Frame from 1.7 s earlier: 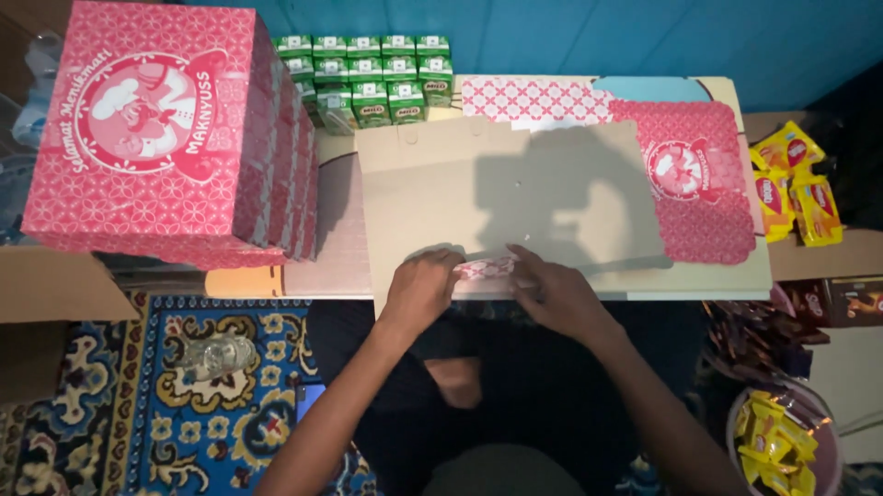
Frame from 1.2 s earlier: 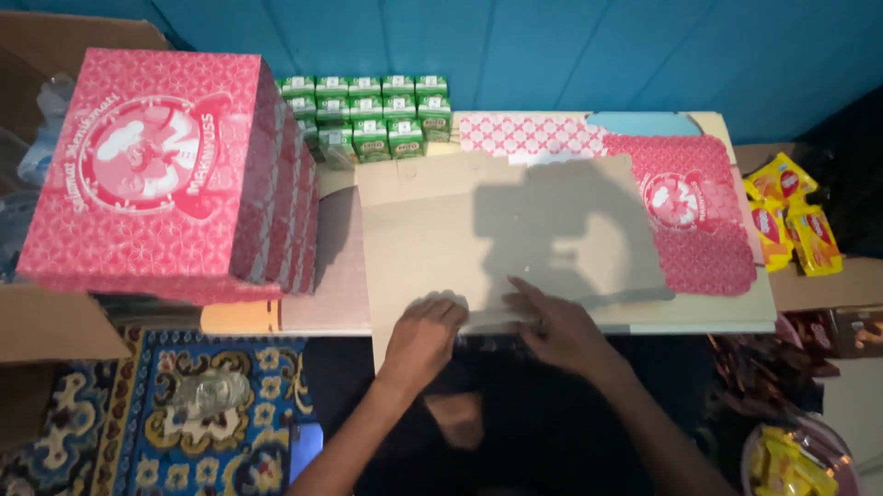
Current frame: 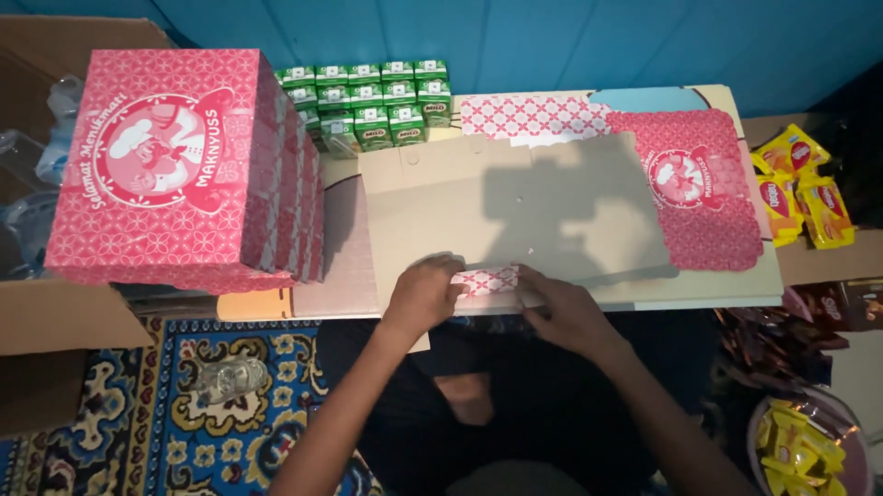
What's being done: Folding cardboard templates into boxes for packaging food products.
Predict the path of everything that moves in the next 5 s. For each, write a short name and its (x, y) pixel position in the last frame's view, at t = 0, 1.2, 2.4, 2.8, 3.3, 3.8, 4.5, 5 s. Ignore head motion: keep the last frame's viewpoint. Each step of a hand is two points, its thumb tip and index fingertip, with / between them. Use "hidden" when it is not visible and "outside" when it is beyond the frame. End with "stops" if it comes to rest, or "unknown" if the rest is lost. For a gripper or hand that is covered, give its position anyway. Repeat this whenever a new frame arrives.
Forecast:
left hand: (461, 287)/(464, 269) (444, 311)/(442, 293) (438, 300)/(428, 292) (431, 293)/(425, 294) (429, 303)/(424, 299) (429, 302)/(423, 294) (428, 300)/(422, 293) (422, 313)/(424, 310)
right hand: (528, 315)/(518, 265) (507, 309)/(500, 271) (494, 285)/(486, 277) (490, 287)/(485, 275) (487, 290)/(483, 278) (488, 284)/(484, 274) (479, 285)/(480, 274) (494, 303)/(486, 296)

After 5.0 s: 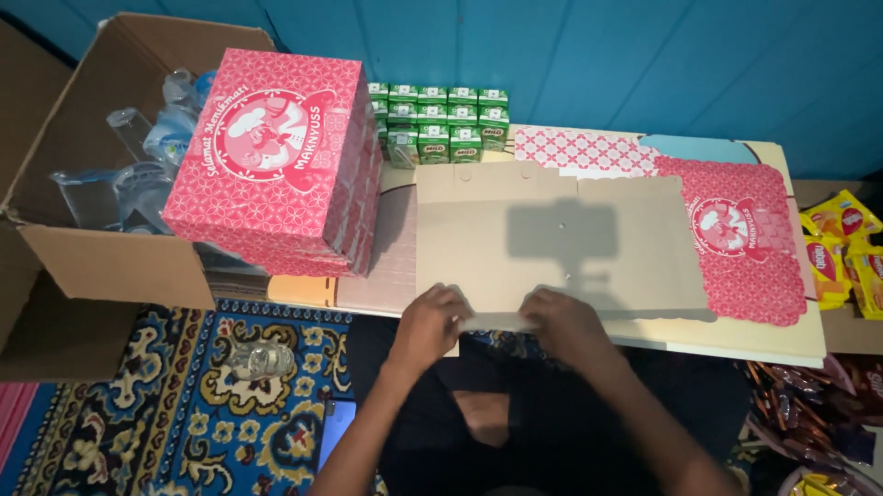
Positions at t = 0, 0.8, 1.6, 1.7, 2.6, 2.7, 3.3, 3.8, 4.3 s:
flat cardboard box template, plain brown with pink patterned reverse: (555, 242) (559, 243) (650, 240) (650, 240) (656, 239) (657, 240) (655, 237) stops
left hand: (464, 326)/(467, 322) (478, 329)/(474, 296) (520, 336)/(533, 299) (519, 328)/(531, 292) (528, 291)/(530, 266) (529, 286)/(529, 259) (521, 262)/(513, 227) (530, 263)/(523, 224) (532, 264)/(523, 224)
right hand: (533, 327)/(525, 320) (537, 320)/(533, 315) (630, 325)/(620, 310) (632, 324)/(622, 305) (571, 302)/(568, 257) (569, 302)/(568, 256) (562, 323)/(552, 268) (531, 341)/(534, 295) (541, 297)/(539, 294)

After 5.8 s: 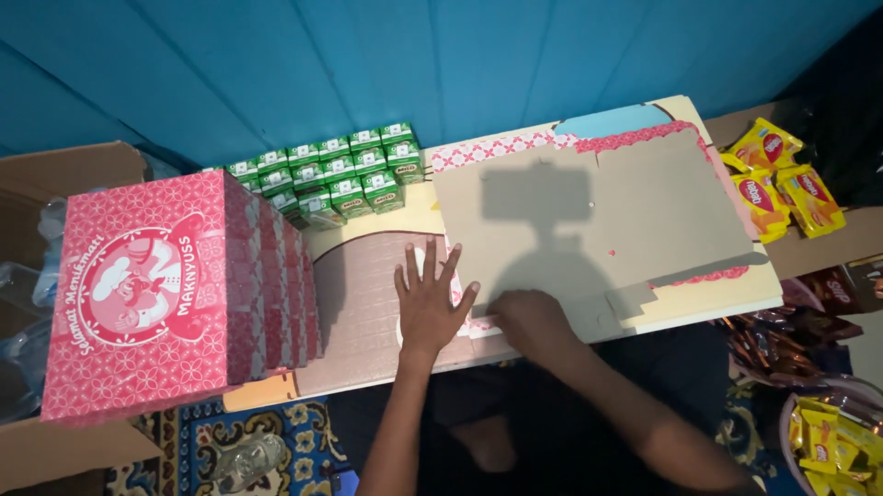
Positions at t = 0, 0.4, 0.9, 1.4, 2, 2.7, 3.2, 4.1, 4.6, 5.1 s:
right hand: (500, 321)/(491, 314) (502, 336)/(493, 325) (495, 321)/(494, 314) (496, 325)/(492, 322) (500, 333)/(493, 329) (494, 322)/(492, 318) (505, 352)/(491, 329) (493, 335)/(488, 322) (498, 342)/(486, 327) (483, 331)/(485, 324)

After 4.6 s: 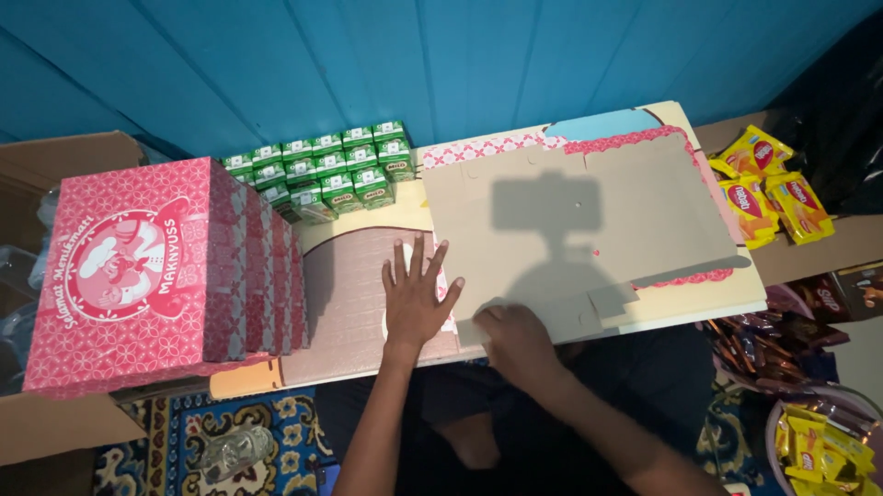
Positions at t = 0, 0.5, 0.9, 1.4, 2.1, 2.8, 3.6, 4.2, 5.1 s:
left hand: (462, 281)/(446, 245) (462, 281)/(444, 245) (460, 284)/(442, 243) (460, 285)/(442, 244) (464, 283)/(432, 242) (472, 263)/(434, 241) (480, 275)/(436, 239) (483, 277)/(439, 236) (514, 278)/(455, 233)
right hand: (487, 339)/(476, 323) (471, 326)/(474, 320) (489, 353)/(476, 325) (474, 372)/(474, 327) (484, 240)/(493, 204) (484, 244)/(485, 210) (480, 243)/(483, 206) (459, 217)/(458, 187) (468, 210)/(461, 185)

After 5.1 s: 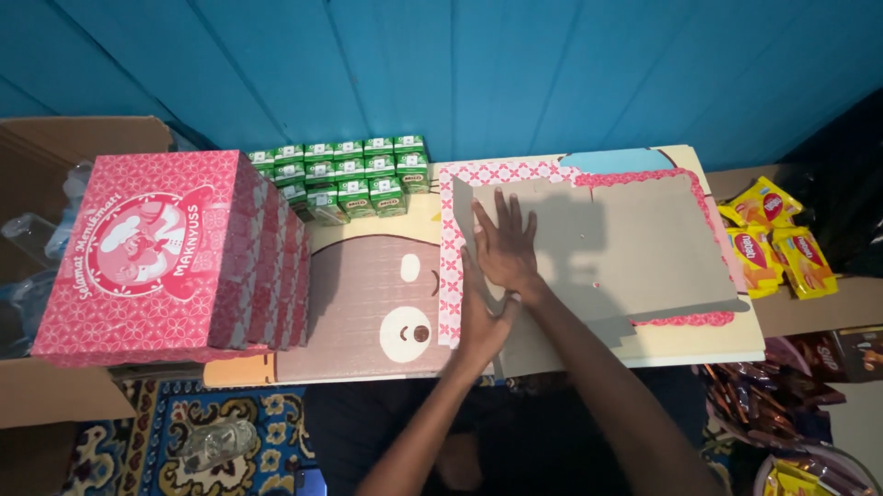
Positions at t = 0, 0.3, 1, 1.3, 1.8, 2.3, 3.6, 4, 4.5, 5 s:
left hand: (517, 299)/(464, 249) (511, 326)/(469, 267) (505, 371)/(492, 291) (522, 345)/(501, 289) (512, 292)/(503, 285) (516, 289)/(499, 263) (524, 283)/(506, 246) (522, 281)/(505, 245) (501, 288)/(480, 247) (525, 283)/(507, 247)
right hand: (479, 228)/(474, 203) (480, 226)/(475, 204) (479, 229)/(479, 202) (475, 238)/(480, 204) (493, 231)/(480, 198) (490, 232)/(482, 203) (496, 229)/(498, 199) (510, 234)/(516, 191) (501, 225)/(491, 206) (513, 221)/(502, 204)

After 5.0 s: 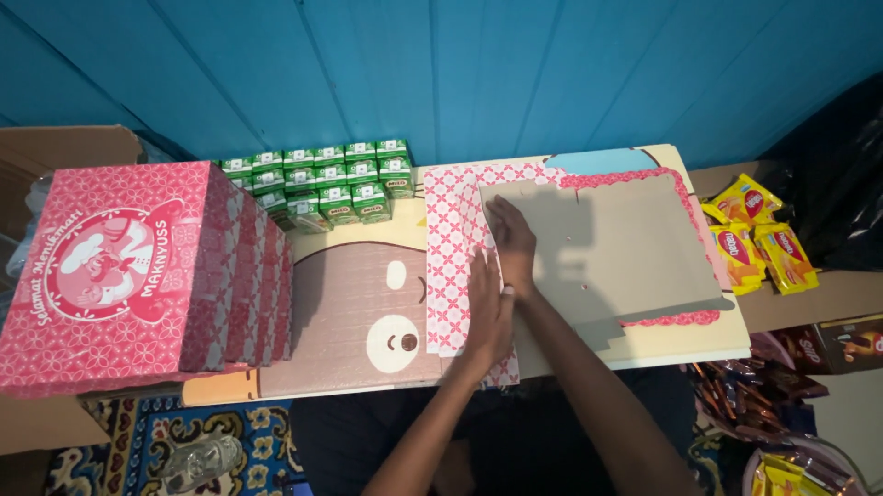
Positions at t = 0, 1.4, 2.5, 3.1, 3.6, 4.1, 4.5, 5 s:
left hand: (510, 286)/(491, 249) (515, 286)/(493, 246) (511, 295)/(484, 250) (478, 294)/(456, 250) (440, 306)/(425, 274) (444, 270)/(418, 242) (460, 271)/(436, 233) (466, 266)/(427, 229)
right hand: (497, 222)/(486, 205) (511, 224)/(496, 205) (513, 224)/(500, 205) (511, 221)/(499, 207) (507, 198)/(508, 190) (477, 253)/(481, 218) (465, 258)/(466, 223) (467, 260)/(465, 224)

